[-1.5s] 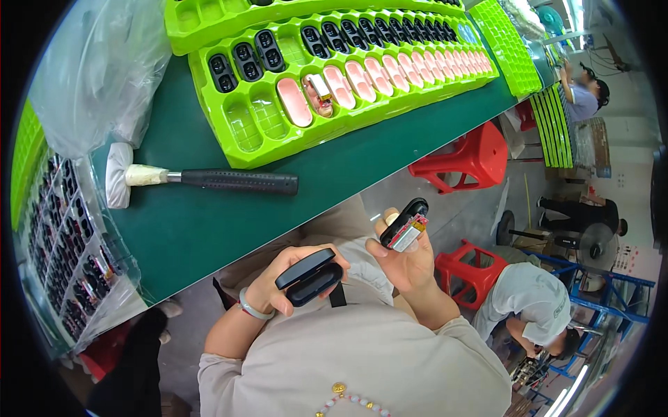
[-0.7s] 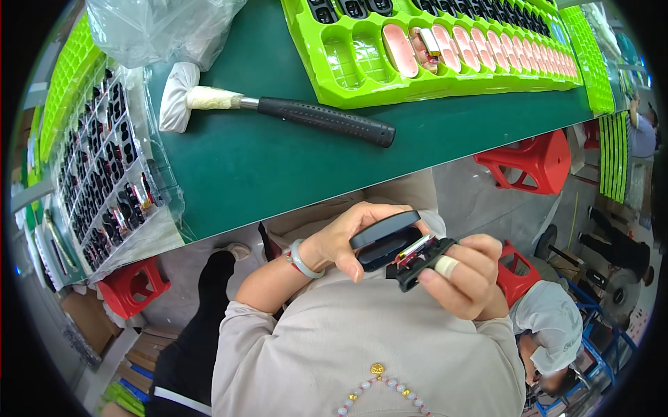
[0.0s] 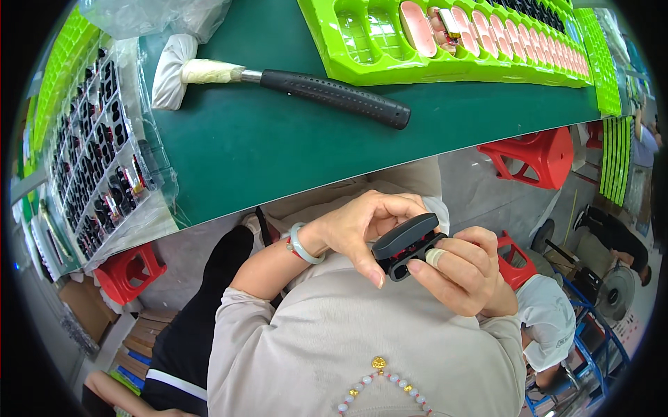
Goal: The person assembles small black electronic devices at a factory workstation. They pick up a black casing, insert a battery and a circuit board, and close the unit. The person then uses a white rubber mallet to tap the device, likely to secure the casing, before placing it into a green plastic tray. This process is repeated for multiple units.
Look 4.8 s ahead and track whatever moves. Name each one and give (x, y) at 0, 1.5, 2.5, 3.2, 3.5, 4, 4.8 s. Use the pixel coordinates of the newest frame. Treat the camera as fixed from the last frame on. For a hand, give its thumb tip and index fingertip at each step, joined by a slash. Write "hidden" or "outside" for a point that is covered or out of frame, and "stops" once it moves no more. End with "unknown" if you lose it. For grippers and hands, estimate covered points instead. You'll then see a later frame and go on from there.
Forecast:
black hinged earbud case shell: (404, 240) (408, 233) (306, 278) (220, 267) (208, 276) (215, 277) (316, 272)
black insert with battery and circuit board: (414, 260) (407, 254) (313, 294) (347, 312) (345, 280) (257, 142) (349, 279)
left hand: (379, 297)/(433, 233) (372, 294)/(434, 229) (295, 343)/(356, 251) (184, 293)/(260, 235) (172, 295)/(246, 248) (175, 293)/(254, 260) (300, 354)/(369, 235)
right hand: (425, 269)/(414, 266) (424, 262)/(411, 253) (365, 306)/(315, 312) (381, 314)/(341, 327) (377, 278)/(342, 291) (297, 147)/(257, 139) (369, 282)/(343, 303)

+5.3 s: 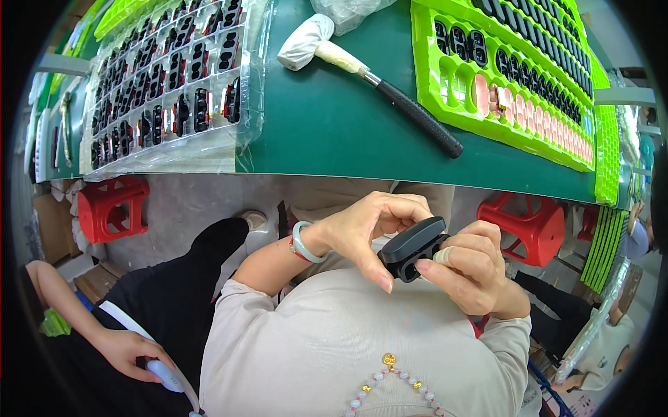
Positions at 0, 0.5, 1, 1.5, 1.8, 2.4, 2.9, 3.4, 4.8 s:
black hinged earbud case shell: (411, 243) (413, 230) (419, 227) (417, 225) (416, 230) (420, 256) (423, 253) (422, 239) (436, 214)
black insert with battery and circuit board: (417, 262) (409, 250) (415, 241) (415, 237) (410, 244) (419, 279) (420, 273) (412, 254) hidden
left hand: (387, 299)/(436, 236) (388, 281)/(430, 232) (395, 265)/(435, 232) (394, 257)/(439, 229) (388, 266)/(439, 235) (382, 295)/(442, 259) (386, 294)/(446, 255) (390, 265)/(443, 246) (433, 216)/(430, 209)
right hand: (430, 275)/(422, 264) (429, 262)/(422, 244) (436, 258)/(433, 238) (436, 264)/(431, 240) (434, 269)/(428, 244) (429, 286)/(415, 282) (431, 283)/(420, 274) (426, 270)/(418, 255) (438, 224)/(437, 210)

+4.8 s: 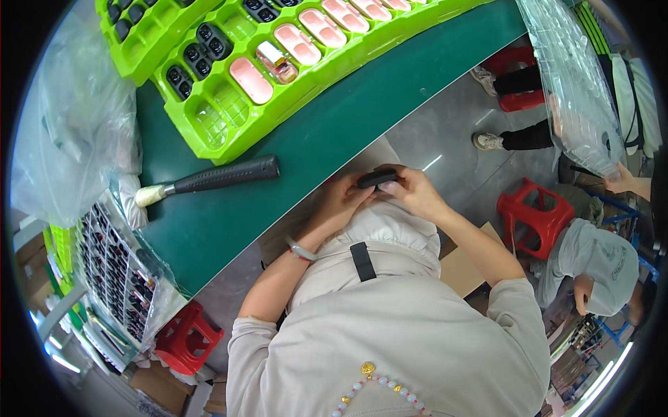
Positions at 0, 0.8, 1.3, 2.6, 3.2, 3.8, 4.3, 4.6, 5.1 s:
black hinged earbud case shell: (377, 179) (379, 175) (379, 164) (339, 240) (333, 254) (186, 261) (175, 278) stops
black insert with battery and circuit board: hidden hidden hidden hidden (356, 254) (209, 251) (218, 242) (219, 240) (228, 248)
white-headed mallet with black handle: (188, 185) (188, 185) (188, 185) (188, 185) (188, 185) (188, 185) (188, 185) (262, 231) (266, 235)
left hand: (372, 187)/(371, 177) (369, 186)/(368, 174) (368, 174)/(359, 172) (365, 247)/(307, 170) (345, 245)/(293, 214) (231, 250)/(168, 272) (237, 244)/(201, 258) (244, 248)/(203, 255) (245, 245)/(209, 255)
right hand: (385, 188)/(377, 173) (376, 190)/(374, 172) (374, 177)/(371, 162) (387, 241)/(372, 211) (381, 205)/(355, 178) (223, 215)/(179, 178) (211, 202)/(166, 168) (279, 259)/(239, 220) (290, 260)/(245, 235)

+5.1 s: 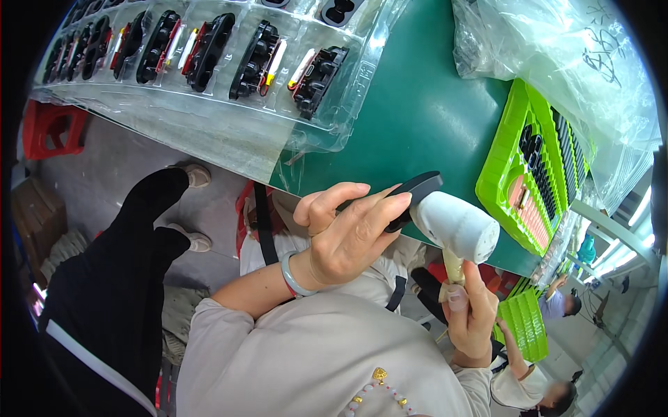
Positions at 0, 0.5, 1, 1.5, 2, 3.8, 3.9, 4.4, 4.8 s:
black hinged earbud case shell: (411, 195) (413, 198) (476, 277) (498, 297) (518, 314) outside stops
black insert with battery and circuit board: (402, 217) (409, 233) (417, 254) hidden hidden hidden hidden hidden hidden
white-headed mallet with black handle: (455, 261) (445, 274) (447, 148) (460, 183) stops
left hand: (389, 221)/(396, 204) (391, 223)/(402, 198) (403, 277)/(372, 174) (437, 288)/(448, 196) (437, 281)/(484, 241) outside (395, 83)/(404, 45) (327, 238)/(390, 159) (346, 228)/(403, 149)
right hand: (457, 290)/(466, 255) (444, 299)/(450, 267) (446, 182)/(462, 143) (514, 313)/(498, 259) (457, 301)/(484, 270) (532, 237)/(533, 227) (543, 246)/(556, 239) (468, 259)/(471, 253) (450, 272)/(472, 246)

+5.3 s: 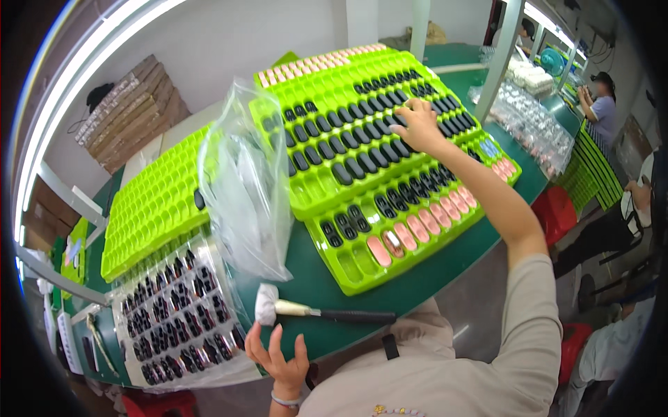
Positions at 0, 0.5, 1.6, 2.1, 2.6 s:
black oval lid liner: hidden (364, 88) (368, 294) (374, 311) (387, 309)
left hand: (299, 339)/(277, 329) (292, 350)/(279, 346) (375, 319)/(352, 279) (369, 327)/(358, 290) (374, 327)/(358, 293)
right hand: (395, 131)/(399, 115) (365, 88)/(370, 85) (385, 304)/(376, 299) (390, 330)/(386, 292) (392, 314)/(385, 289)

